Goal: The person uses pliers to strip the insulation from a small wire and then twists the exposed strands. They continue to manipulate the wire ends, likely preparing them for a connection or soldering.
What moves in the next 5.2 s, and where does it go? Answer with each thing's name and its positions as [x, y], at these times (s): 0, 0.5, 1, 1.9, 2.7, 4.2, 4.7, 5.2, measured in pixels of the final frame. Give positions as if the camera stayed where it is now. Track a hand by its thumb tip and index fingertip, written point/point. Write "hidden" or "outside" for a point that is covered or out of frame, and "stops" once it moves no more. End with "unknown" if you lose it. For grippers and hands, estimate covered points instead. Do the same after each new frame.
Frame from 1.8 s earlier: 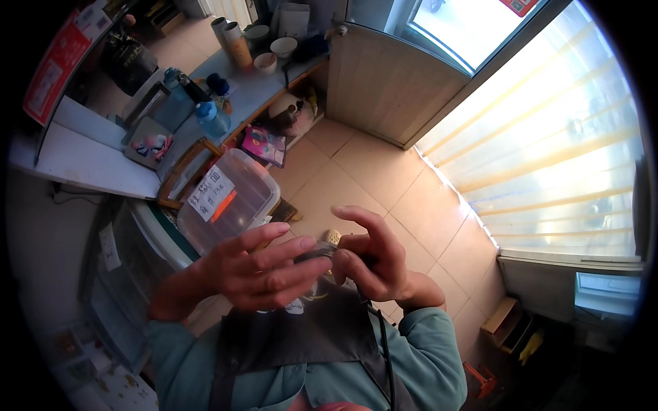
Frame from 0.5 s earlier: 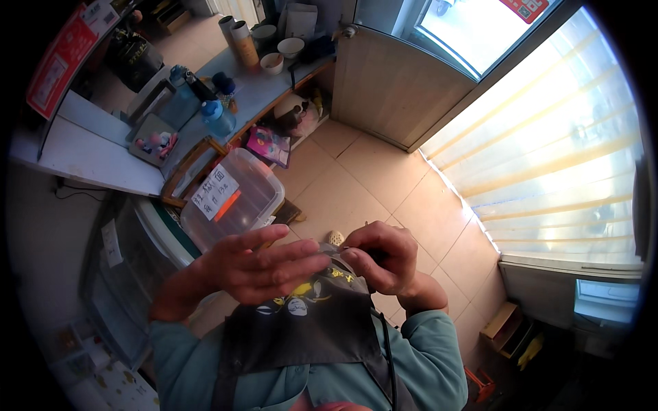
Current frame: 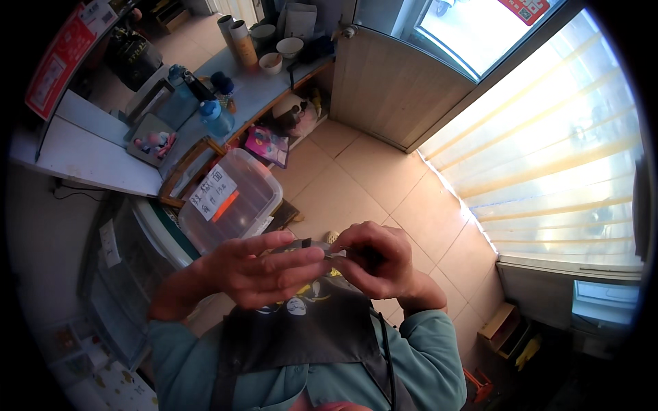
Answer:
small metal tool with key bunch: [356, 253] [354, 264] [354, 259] [358, 237] [366, 225] [361, 243] [351, 245] [357, 247]
left hand: [296, 283]/[297, 278] [294, 284]/[304, 278] [293, 284]/[303, 279] [298, 287]/[300, 288] [298, 288]/[303, 285] [289, 231]/[281, 232] [290, 239]/[289, 235] [291, 266]/[302, 254]
right hand: [341, 264]/[338, 244] [345, 270]/[340, 267] [339, 269]/[333, 263] [337, 272]/[335, 268] [339, 257]/[336, 254] [350, 247]/[347, 195] [340, 242]/[350, 189] [342, 247]/[340, 239]

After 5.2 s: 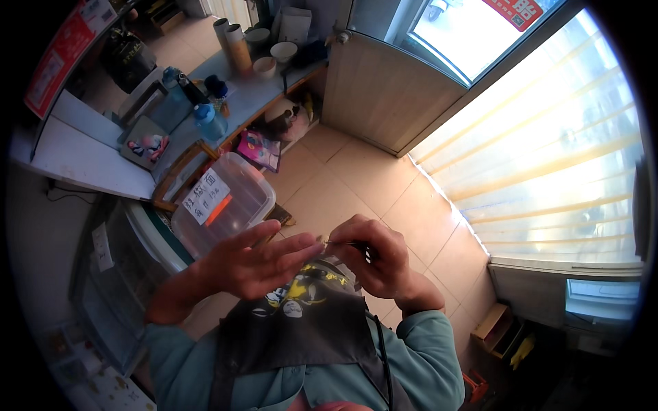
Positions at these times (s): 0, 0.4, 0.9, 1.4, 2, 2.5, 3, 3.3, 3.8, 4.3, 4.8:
small metal tool with key bunch: [356, 248] [354, 249] [352, 251] [351, 253] [351, 251] [352, 248] [360, 249] [358, 256] [373, 261] [440, 255] [473, 254]
left hand: [290, 267]/[300, 256] [289, 273]/[305, 256] [290, 270]/[296, 258] [287, 271]/[295, 257] [282, 271]/[292, 253] [290, 284]/[301, 267] [283, 246]/[295, 238] [287, 239]/[316, 228] [311, 233]/[348, 241] [383, 244]/[398, 237] [426, 258]/[434, 255]
right hand: [340, 248]/[340, 240] [335, 252]/[336, 243] [333, 253]/[334, 244] [333, 255]/[334, 247] [334, 255]/[333, 246] [332, 248]/[332, 239] [338, 244]/[341, 237] [335, 249]/[344, 228] [358, 254]/[376, 220] [426, 241]/[428, 240] [469, 247]/[467, 242]

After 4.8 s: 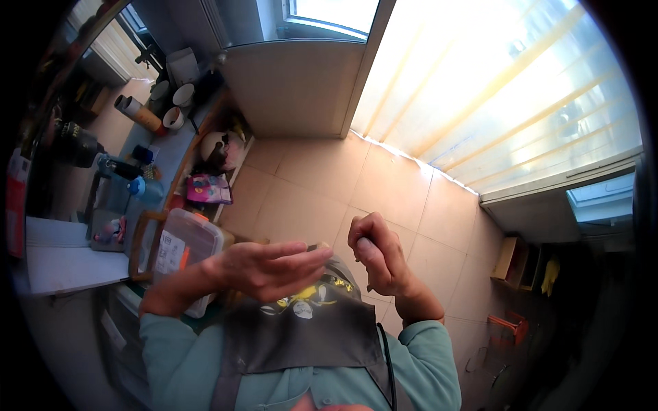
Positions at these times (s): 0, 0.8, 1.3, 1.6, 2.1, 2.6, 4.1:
small metal tool with key bunch: [365, 250] [302, 273] [298, 275] [299, 273] [302, 270] [308, 268] [290, 255]
left hand: [300, 274]/[312, 266] [259, 275]/[271, 269] [256, 277]/[270, 271] [255, 273]/[269, 264] [253, 266]/[263, 251] [250, 265]/[259, 250] [243, 260]/[256, 252]
right hand: [357, 242]/[349, 238] [284, 270]/[285, 258] [281, 272]/[281, 263] [283, 272]/[282, 261] [288, 269]/[286, 260] [293, 265]/[288, 260] [273, 251]/[269, 245]

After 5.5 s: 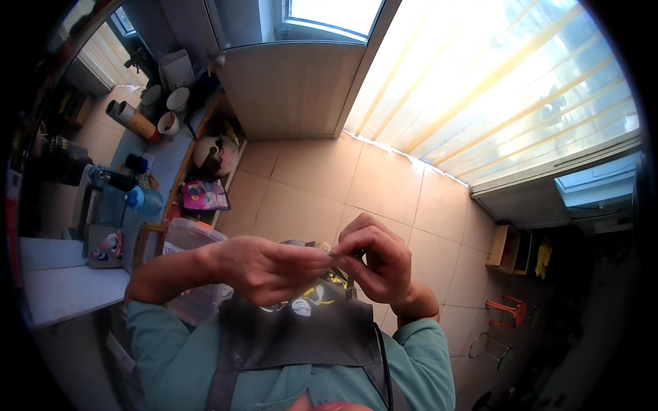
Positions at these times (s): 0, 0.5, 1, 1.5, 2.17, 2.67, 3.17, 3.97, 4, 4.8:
small metal tool with key bunch: [356, 257] [357, 257] [360, 252] [361, 243] [358, 230] [355, 240] [359, 241] [380, 260] [389, 253] [453, 241]
left hand: [300, 273]/[314, 269] [301, 278]/[312, 274] [300, 276]/[310, 272] [303, 275]/[312, 277] [316, 221]/[309, 199] [311, 207]/[305, 186] [306, 232]/[296, 215] [319, 249]/[321, 246] [320, 249]/[322, 246] [378, 256]/[383, 252]
right hand: [337, 259]/[338, 250] [340, 256]/[341, 250] [344, 244]/[347, 240] [346, 233]/[349, 231] [340, 228]/[365, 217] [332, 231]/[352, 234] [341, 230]/[341, 218] [363, 244]/[357, 231] [365, 245]/[357, 232] [427, 252]/[426, 233]

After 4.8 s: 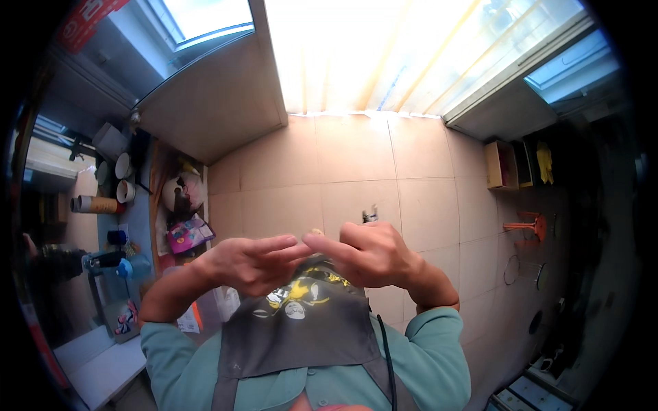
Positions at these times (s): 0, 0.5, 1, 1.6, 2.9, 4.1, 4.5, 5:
small metal tool with key bunch: [369, 217] [402, 234] [407, 257] [412, 282] [413, 266] [386, 263] [392, 264] [384, 262]
left hand: [284, 263]/[293, 256] [338, 242]/[357, 241] [374, 221]/[389, 222] [408, 270]/[430, 263] [407, 261]/[403, 271] [389, 276]/[401, 271] [384, 267]/[390, 272] [377, 264]/[385, 263]
right hand: [344, 240]/[317, 225] [394, 224]/[393, 203] [391, 256]/[395, 250] [438, 277]/[424, 270] [435, 273]/[428, 263] [402, 273]/[407, 270] [411, 276]/[405, 271] [401, 272]/[398, 264]

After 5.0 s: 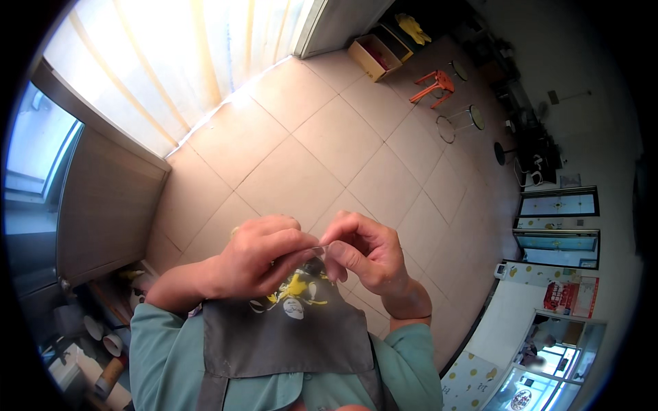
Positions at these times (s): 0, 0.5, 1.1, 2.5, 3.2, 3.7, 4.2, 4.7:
small metal tool with key bunch: [311, 249] [302, 252] [306, 260] [301, 260] [300, 253] [298, 257] [296, 260] [282, 240]
left hand: [307, 255]/[313, 250] [294, 254]/[303, 244] [291, 264]/[307, 241] [274, 264]/[300, 241] [273, 257]/[299, 234] [272, 260]/[296, 239] [272, 260]/[293, 242] [281, 242]/[284, 237]
right hand: [332, 247]/[324, 242] [325, 257]/[317, 248] [322, 262]/[316, 255] [317, 259]/[308, 256] [315, 248]/[307, 249] [312, 252]/[304, 252] [308, 251]/[301, 255] [319, 234]/[311, 224]

